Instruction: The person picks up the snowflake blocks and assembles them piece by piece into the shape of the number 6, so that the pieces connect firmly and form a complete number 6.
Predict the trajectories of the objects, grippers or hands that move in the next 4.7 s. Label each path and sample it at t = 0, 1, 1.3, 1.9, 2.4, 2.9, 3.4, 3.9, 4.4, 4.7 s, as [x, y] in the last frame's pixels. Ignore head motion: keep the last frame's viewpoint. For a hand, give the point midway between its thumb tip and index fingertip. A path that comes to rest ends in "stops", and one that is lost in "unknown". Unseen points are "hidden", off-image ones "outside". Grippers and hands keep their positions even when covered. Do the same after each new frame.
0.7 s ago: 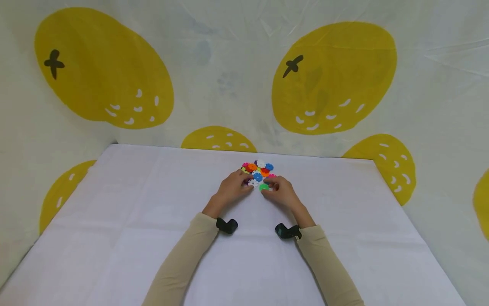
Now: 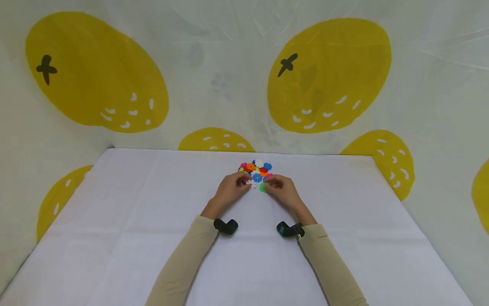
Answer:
right hand: [270, 185] [268, 186] [268, 186] [267, 189] [267, 188] [275, 181] [278, 177] [280, 174] [276, 174] [273, 175]

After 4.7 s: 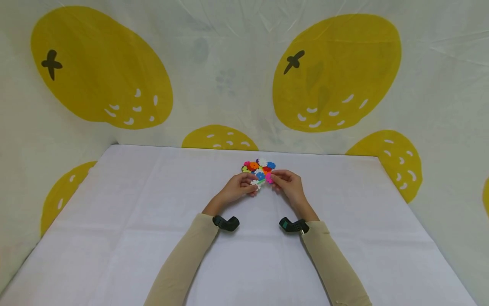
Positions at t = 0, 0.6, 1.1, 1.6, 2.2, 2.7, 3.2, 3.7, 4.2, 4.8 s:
white snowflake block: [256, 185] [256, 187] [257, 192] [258, 189] [257, 188] [259, 194] [256, 198] [254, 203] stops
green snowflake block: [261, 183] [261, 184] [260, 186] [260, 184] [261, 184] [263, 187] [259, 191] [256, 196] stops
pink snowflake block: [269, 178] [267, 181] [267, 181] [267, 180] [268, 182] [267, 181] [263, 183] [260, 187] stops
right hand: [277, 174] [274, 177] [274, 176] [273, 176] [269, 183] [274, 176] [268, 180] [271, 177] [277, 179] [277, 179]

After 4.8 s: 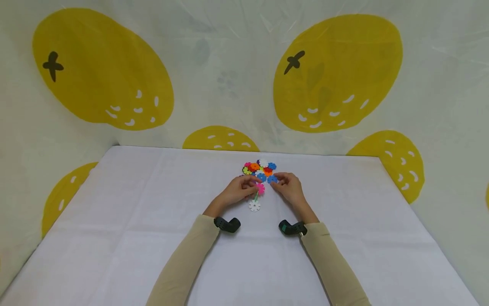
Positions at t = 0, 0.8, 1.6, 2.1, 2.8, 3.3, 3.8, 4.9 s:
pink snowflake block: [260, 189] [258, 187] [257, 186] [258, 187] [258, 188] [259, 187] [258, 187] [253, 179]
blue snowflake block: [272, 179] [268, 184] [267, 186] [266, 188] [265, 188] [265, 188] [265, 187] hidden
right hand: [278, 180] [277, 183] [275, 187] [273, 189] [272, 187] [273, 188] [274, 189] [266, 196]

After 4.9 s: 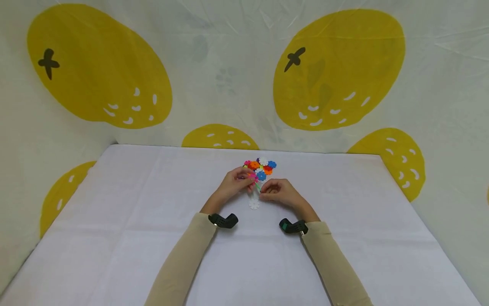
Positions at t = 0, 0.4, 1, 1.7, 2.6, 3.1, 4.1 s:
white snowflake block: [254, 204] [254, 204] [256, 203] [271, 177] [269, 178] [268, 179] [259, 188]
green snowflake block: [258, 186] [258, 183] [257, 183] [255, 186] [256, 193] [255, 195] [260, 208]
pink snowflake block: [253, 178] [252, 175] [251, 173] [252, 177] [254, 181] [254, 184] [252, 201]
blue snowflake block: hidden hidden hidden hidden [259, 183] [259, 183] [256, 194]
right hand: [266, 195] [261, 200] [263, 201] [276, 176] [276, 176] [276, 177] [267, 184]

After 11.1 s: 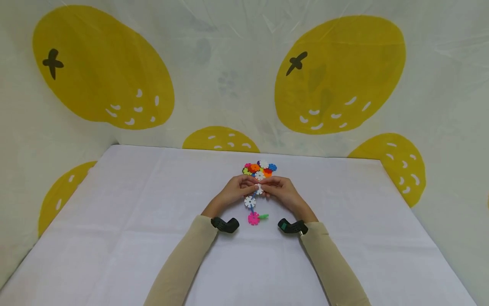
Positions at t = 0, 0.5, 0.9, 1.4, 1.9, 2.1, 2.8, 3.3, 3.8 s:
white snowflake block: [260, 175] [260, 175] [259, 175] [261, 179] [263, 181] [265, 182] [265, 185] stops

